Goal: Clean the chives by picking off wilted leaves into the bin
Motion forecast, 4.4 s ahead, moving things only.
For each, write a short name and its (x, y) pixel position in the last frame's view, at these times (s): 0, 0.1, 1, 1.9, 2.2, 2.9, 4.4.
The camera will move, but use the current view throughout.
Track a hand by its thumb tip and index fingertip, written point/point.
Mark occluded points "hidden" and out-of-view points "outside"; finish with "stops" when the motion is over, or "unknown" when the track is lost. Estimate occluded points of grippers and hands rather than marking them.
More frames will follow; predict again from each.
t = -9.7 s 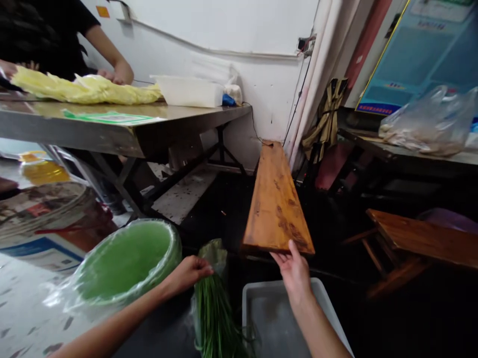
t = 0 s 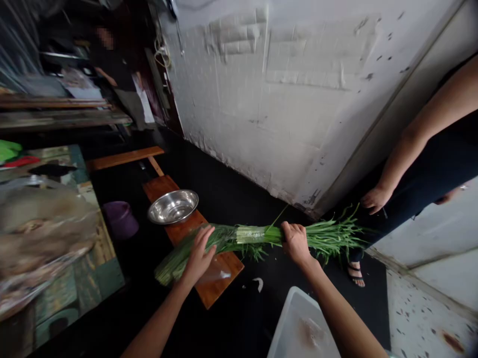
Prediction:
bunch of chives: (299, 237) (304, 239) outside outside outside (270, 332) (253, 336)
clear tape band: (252, 235) (257, 232) (337, 286) outside (375, 342) (349, 318) (350, 350)
left hand: (211, 244)/(213, 228) (228, 242)/(224, 224) (345, 357)/(329, 312) outside/(342, 346) outside/(318, 324) (271, 330)/(296, 299) (269, 334)/(288, 304)
right hand: (286, 243)/(279, 233) (296, 243)/(290, 231) outside/(360, 320) outside outside outside outside

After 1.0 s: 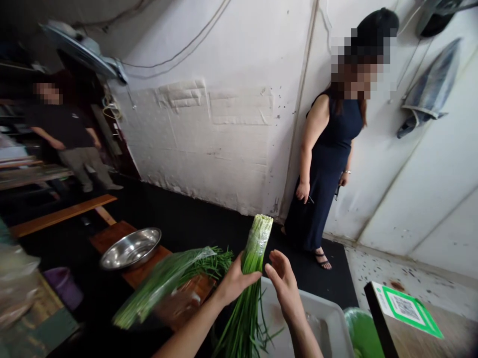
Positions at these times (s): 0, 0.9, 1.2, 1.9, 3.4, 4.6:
bunch of chives: (249, 288) (257, 302) (240, 298) (219, 286) (211, 302) (206, 357)
clear tape band: (258, 239) (294, 262) (286, 266) (273, 260) (273, 278) (282, 336)
left hand: (261, 274)/(257, 259) (265, 315)/(266, 275) (245, 298)/(253, 269) (220, 285)/(238, 261) (224, 296)/(239, 273) outside/(211, 340)
right hand: (266, 266)/(271, 253) (296, 279)/(302, 262) (307, 277)/(303, 272) (308, 275)/(305, 276) (269, 297)/(274, 305) (324, 328)/(328, 329)

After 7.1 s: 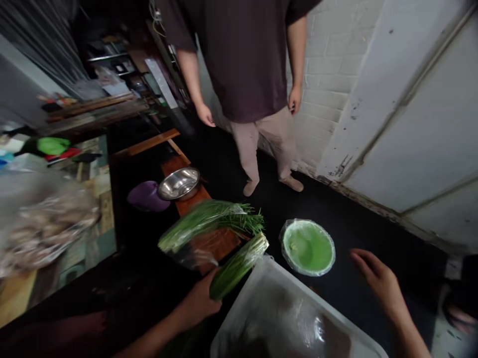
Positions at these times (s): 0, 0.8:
right hand: (345, 258)/(344, 256) (237, 230)/(245, 242)

